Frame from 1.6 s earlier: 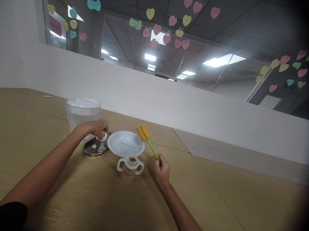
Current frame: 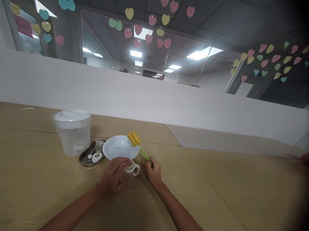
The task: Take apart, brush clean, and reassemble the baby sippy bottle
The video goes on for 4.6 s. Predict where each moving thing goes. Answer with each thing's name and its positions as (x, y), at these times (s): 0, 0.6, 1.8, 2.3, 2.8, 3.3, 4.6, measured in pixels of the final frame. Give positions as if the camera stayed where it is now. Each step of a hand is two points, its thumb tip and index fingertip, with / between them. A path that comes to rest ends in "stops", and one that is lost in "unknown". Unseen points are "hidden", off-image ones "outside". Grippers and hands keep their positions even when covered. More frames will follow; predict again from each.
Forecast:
yellow sponge brush with green handle: (141, 148) (141, 146) (131, 157) (132, 159) (126, 163) (131, 152) (144, 150)
clear sippy bottle with white handles: (128, 170) (127, 172) (103, 149) (112, 147) (119, 154) (113, 139) (122, 160)
left hand: (127, 174)/(131, 162) (129, 174)/(126, 160) (110, 154)/(112, 146) (118, 160)/(128, 157) (121, 175)/(130, 169) (115, 149)/(125, 148) (125, 166)/(121, 152)
right hand: (148, 161)/(145, 163) (149, 162)/(145, 161) (147, 166)/(142, 164) (147, 168)/(142, 166) (143, 172)/(139, 171) (146, 164)/(142, 163) (150, 158)/(150, 160)

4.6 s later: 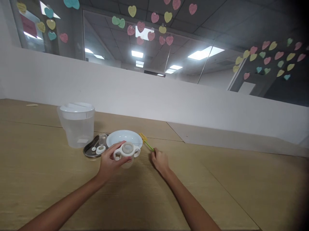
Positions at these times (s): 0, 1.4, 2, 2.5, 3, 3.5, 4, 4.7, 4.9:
yellow sponge brush with green handle: (148, 144) (144, 150) (143, 149) (143, 149) (144, 151) stops
clear sippy bottle with white handles: (127, 153) (129, 162) stops
clear nipple with weighted straw: (96, 145) (96, 145) hidden hidden hidden hidden (112, 126) (118, 140) (120, 140)
thin wire straw brush: (127, 142) (127, 142) (127, 142) (127, 142) (127, 142) (127, 142) (127, 142) (134, 141) (139, 139)
left hand: (130, 156)/(126, 142) (132, 160)/(130, 146) (102, 137)/(105, 135) (102, 143)/(99, 149) (101, 146)/(102, 147) (93, 143)/(96, 142) (105, 131)/(107, 123) (118, 135)/(121, 131) (119, 137)/(123, 132)
right hand: (154, 152)/(153, 154) (151, 155)/(150, 158) (150, 155)/(150, 157) (150, 155)/(150, 157) (150, 155)/(150, 158) (150, 155)/(149, 157) (148, 147)/(149, 145) (145, 140)/(143, 147) (154, 138)/(149, 143)

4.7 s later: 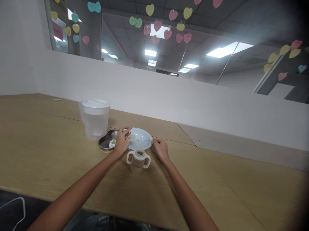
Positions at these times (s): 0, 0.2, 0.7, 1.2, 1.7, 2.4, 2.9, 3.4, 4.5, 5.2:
clear nipple with weighted straw: (130, 137) (131, 137) (128, 138) (128, 139) (128, 140) (131, 142) (133, 143) stops
thin wire straw brush: (144, 140) (151, 138) (134, 158) (131, 155) (133, 156) (134, 158) stops
left hand: (130, 132)/(133, 128) (130, 134)/(134, 130) (130, 134)/(133, 131) (132, 135)/(135, 133) (134, 137)/(137, 134) (132, 140)/(137, 135) stops
right hand: (155, 140)/(153, 147) (165, 138)/(160, 143) (133, 186)/(140, 191) (132, 177)/(138, 183) (133, 178)/(139, 185) (134, 179)/(140, 184) (133, 179)/(140, 185) (133, 180)/(140, 187) (135, 181)/(140, 186) (134, 179)/(138, 185)

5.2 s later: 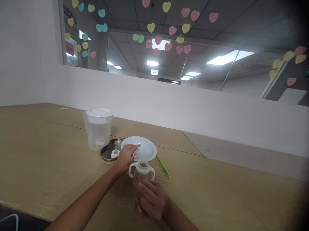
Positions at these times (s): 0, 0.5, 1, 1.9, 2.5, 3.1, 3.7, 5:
right hand: (137, 197)/(141, 204) (138, 190)/(141, 197) (141, 194)/(143, 201) (139, 187)/(141, 194) (139, 186)/(140, 190) (139, 185)/(139, 187) (136, 186)/(139, 187) (138, 180)/(141, 185)

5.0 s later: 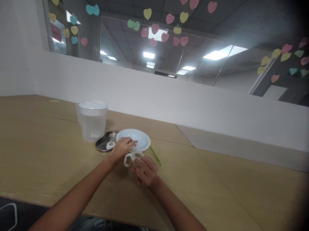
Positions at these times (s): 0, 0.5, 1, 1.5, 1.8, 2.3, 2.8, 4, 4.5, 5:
right hand: (133, 167)/(135, 171) (133, 165)/(135, 169) (132, 164)/(135, 167) (133, 164)/(134, 166) (133, 163)/(134, 165) (132, 161)/(134, 164) (132, 161)/(134, 164) (130, 162)/(133, 166) (133, 161)/(136, 166) (133, 164)/(139, 166)

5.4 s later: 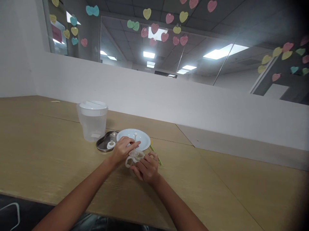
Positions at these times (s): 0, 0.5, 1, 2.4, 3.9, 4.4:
clear nipple with weighted straw: (134, 147) (136, 146) (136, 144) (132, 139) (130, 141) (129, 141)
thin wire straw brush: (133, 160) (136, 154) (136, 151) (140, 147) (135, 149) (134, 152)
left hand: (136, 146)/(141, 143) (137, 148)/(141, 145) (138, 147)/(142, 145) (132, 144)/(137, 141) (128, 142)/(134, 139) (127, 141)/(132, 138)
right hand: (133, 165)/(138, 168) (135, 158)/(138, 161) (136, 157)/(137, 161) (143, 148)/(143, 151) (139, 155)/(138, 156) (137, 161)/(136, 164)

